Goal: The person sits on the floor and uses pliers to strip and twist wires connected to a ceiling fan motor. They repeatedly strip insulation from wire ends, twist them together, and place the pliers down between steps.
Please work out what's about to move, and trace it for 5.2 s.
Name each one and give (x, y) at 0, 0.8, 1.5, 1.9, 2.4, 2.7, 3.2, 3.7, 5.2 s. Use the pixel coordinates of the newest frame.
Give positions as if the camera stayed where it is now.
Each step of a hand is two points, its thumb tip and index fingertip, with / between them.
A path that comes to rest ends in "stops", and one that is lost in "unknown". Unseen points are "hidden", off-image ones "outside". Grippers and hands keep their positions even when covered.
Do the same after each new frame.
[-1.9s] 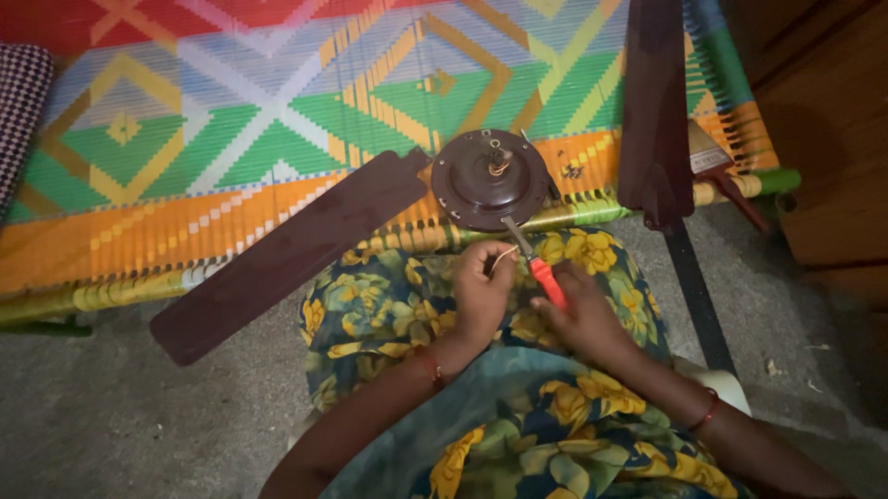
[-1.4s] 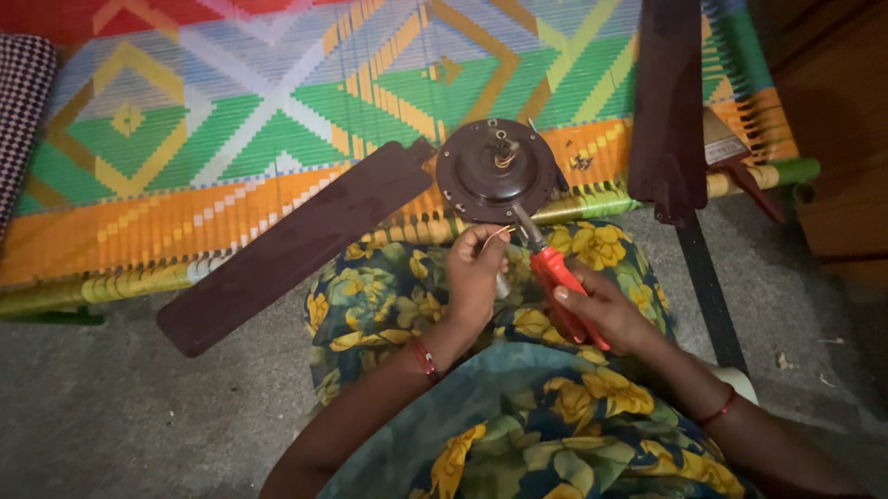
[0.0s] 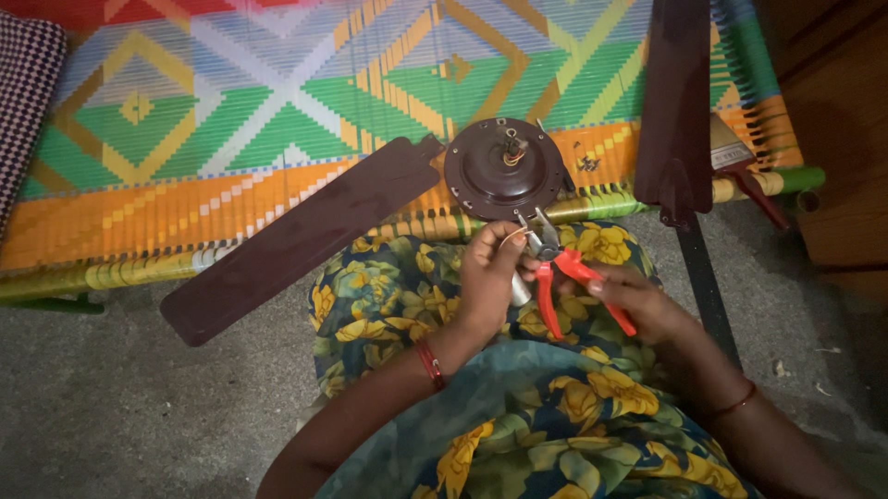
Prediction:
white capacitor with yellow wires: (518, 286) (531, 298) (530, 298) (530, 297) (528, 296) (529, 296) (527, 296) (523, 298) (518, 295)
left hand: (518, 235)/(521, 235) (530, 245)/(532, 243) (533, 245)/(532, 242) (529, 249)/(525, 245) (526, 246)/(522, 244) (527, 246)/(524, 244) (527, 246)/(523, 244) (525, 248)/(520, 247) (515, 249)/(513, 243)
right hand: (591, 286)/(562, 287) (596, 273)/(564, 284) (594, 280)/(561, 287) (589, 287)/(562, 284) (574, 297)/(557, 285) (565, 297)/(546, 281) (568, 291)/(545, 275) (570, 296)/(551, 283) (570, 293)/(550, 287)

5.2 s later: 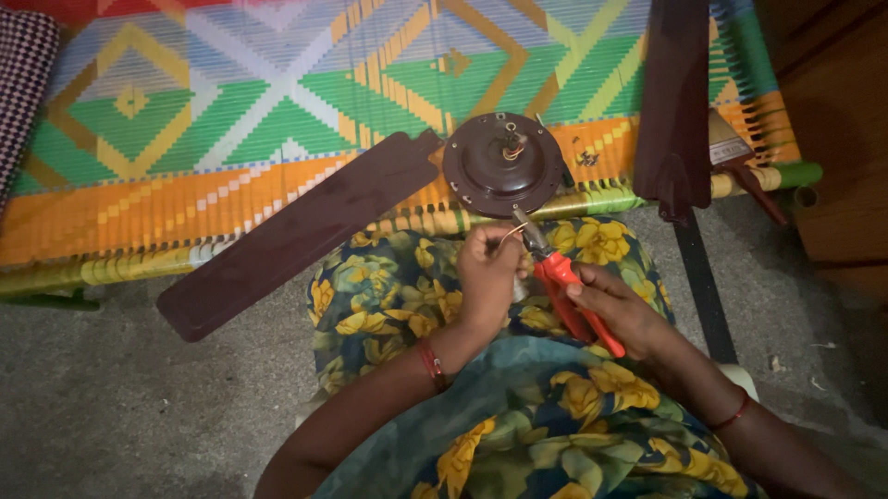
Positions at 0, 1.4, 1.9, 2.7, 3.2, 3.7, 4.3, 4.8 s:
red-handled pliers: (554, 270) (573, 258) (580, 264) (560, 274) (558, 273) (556, 272) (562, 272) (563, 270)
right hand: (570, 285)/(549, 279) (598, 277)/(568, 266) (603, 292)/(575, 275) (577, 294)/(551, 283) (570, 293)/(545, 282) (585, 287)/(563, 298) (577, 294)/(547, 271) (581, 286)/(554, 264)

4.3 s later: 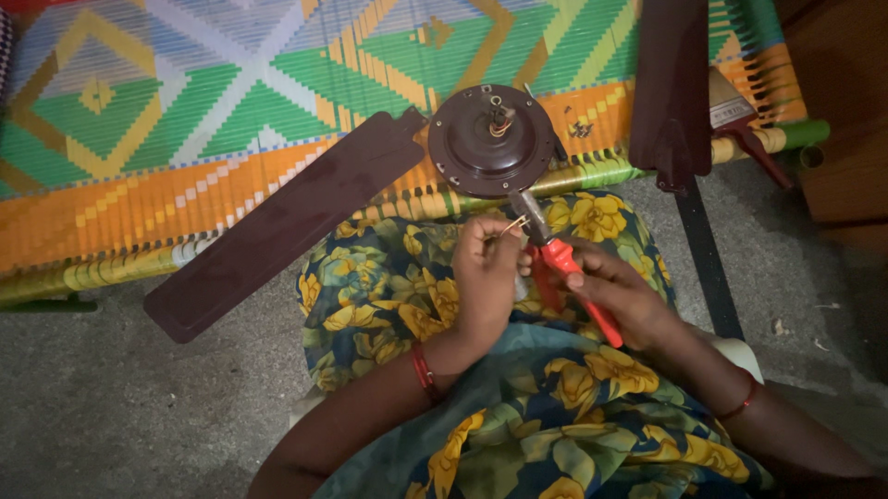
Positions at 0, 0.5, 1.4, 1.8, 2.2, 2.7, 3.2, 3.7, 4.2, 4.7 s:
red-handled pliers: (555, 256) (556, 254) (575, 252) (586, 247) (617, 194) (611, 166) (605, 147) (638, 148) stops
white capacitor with yellow wires: (520, 287) (515, 285) (529, 263) (534, 280) (529, 302) (519, 304) (523, 261) (536, 276) (546, 288) (551, 286)
left hand: (514, 232)/(512, 231) (510, 233)/(510, 231) (531, 256)/(535, 253) (533, 269)/(545, 265) (537, 253)/(539, 240) (520, 250)/(525, 240) (530, 262)/(536, 247) (541, 266)/(544, 251) (554, 272)/(552, 258) (559, 274)/(560, 262)
right hand: (572, 278)/(541, 254) (576, 269)/(548, 246) (585, 275)/(569, 268) (590, 270)/(566, 259) (613, 206)/(624, 217) (598, 179)/(618, 182) (584, 161)/(615, 157) (588, 253)/(579, 235) (576, 269)/(579, 253) (576, 272)/(583, 258)

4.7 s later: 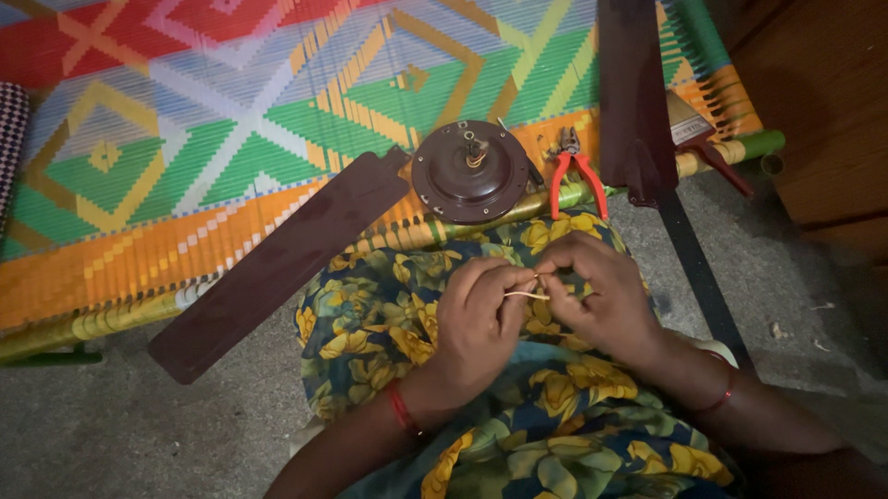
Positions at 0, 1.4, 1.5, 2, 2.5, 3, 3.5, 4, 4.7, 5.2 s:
white capacitor with yellow wires: (519, 295) (498, 357) (497, 357) (496, 362) (519, 294) (528, 305) (533, 308) (481, 370) (483, 365) (482, 362)
left hand: (526, 283)/(524, 272) (529, 290)/(528, 297) (530, 290)/(528, 297) (529, 289)/(534, 304) (535, 293)/(527, 304) (533, 300)/(531, 308) (538, 311)/(534, 310) (516, 303)/(513, 315) (517, 293)/(516, 301) (513, 289)/(512, 300)
right hand: (544, 280)/(548, 267) (553, 286)/(550, 269) (552, 287)/(549, 270) (554, 284)/(543, 284) (558, 291)/(552, 278) (554, 297)/(555, 281) (552, 310)/(548, 281) (699, 193)/(689, 192) (540, 294)/(538, 278) (542, 290)/(539, 265)

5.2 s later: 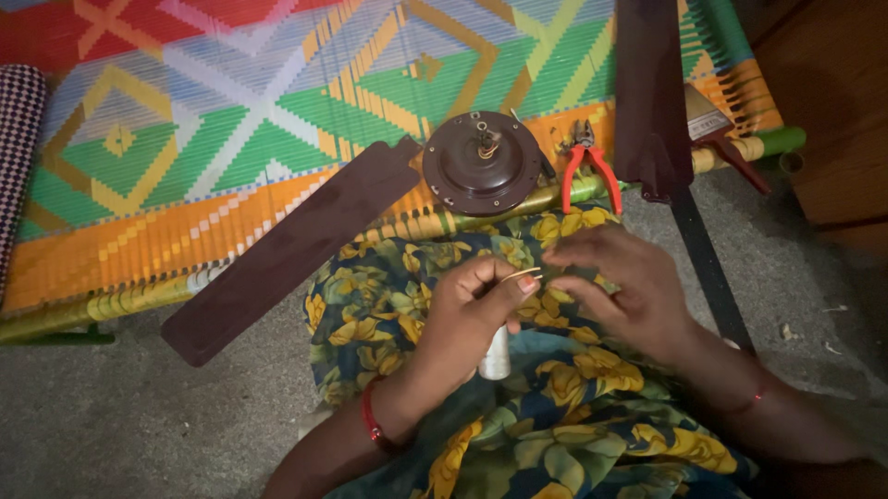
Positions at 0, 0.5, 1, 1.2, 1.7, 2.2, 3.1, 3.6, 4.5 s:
red-handled pliers: (587, 157) (587, 157) (587, 157) (587, 157) (587, 157) (587, 157) (578, 158) (598, 208) (749, 196)
white capacitor with yellow wires: (494, 353) (515, 335) (504, 326) (527, 274) (496, 309) (494, 301) (490, 302) (489, 301) (486, 292)
left hand: (527, 281)/(525, 293) (523, 273)/(524, 283) (517, 266)/(522, 275) (534, 276)/(529, 278) (503, 247)/(504, 252) (499, 239)/(500, 242) (493, 236)/(510, 233) (492, 234)/(506, 237) (489, 231)/(501, 235)
right hand: (557, 284)/(555, 259) (562, 267)/(564, 263) (559, 274)/(558, 257) (554, 276)/(555, 272) (577, 243)/(570, 254) (572, 185)/(590, 172) (576, 160)/(592, 176) (662, 226)/(618, 207) (786, 256)/(741, 177)

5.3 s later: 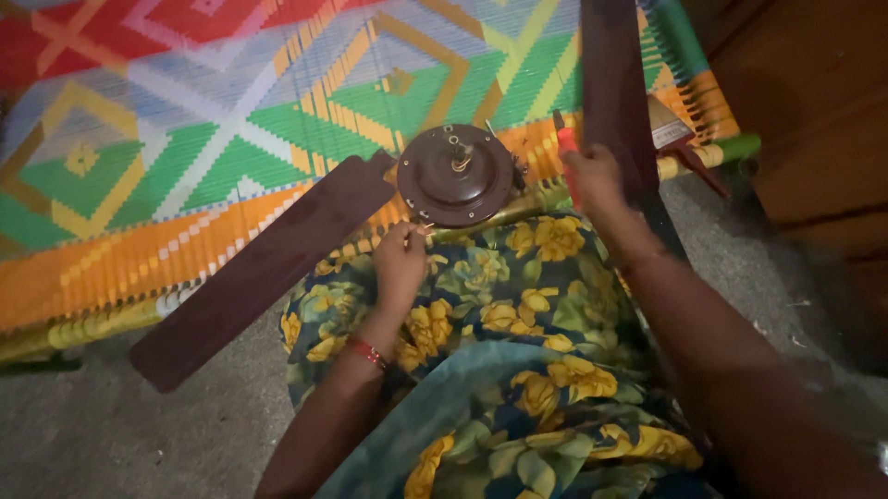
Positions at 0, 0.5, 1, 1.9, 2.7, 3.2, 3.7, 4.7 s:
red-handled pliers: (568, 144) (545, 129) (549, 122) stops
white capacitor with yellow wires: (420, 233) (395, 263) (373, 288) hidden hidden hidden hidden hidden
left hand: (420, 232)/(426, 235) (414, 248)/(408, 231) (403, 264)/(402, 233) (402, 241)/(398, 217) (417, 327)/(412, 322) (391, 365)/(391, 360) (380, 370)/(377, 362) (433, 249)/(423, 239)
right hand: (567, 152)/(573, 155) (537, 157)/(556, 143) (566, 209)/(559, 195) (555, 207)/(560, 202) (567, 246)/(565, 234) (563, 244)/(561, 233) (566, 241)/(562, 231) (565, 150)/(568, 149)

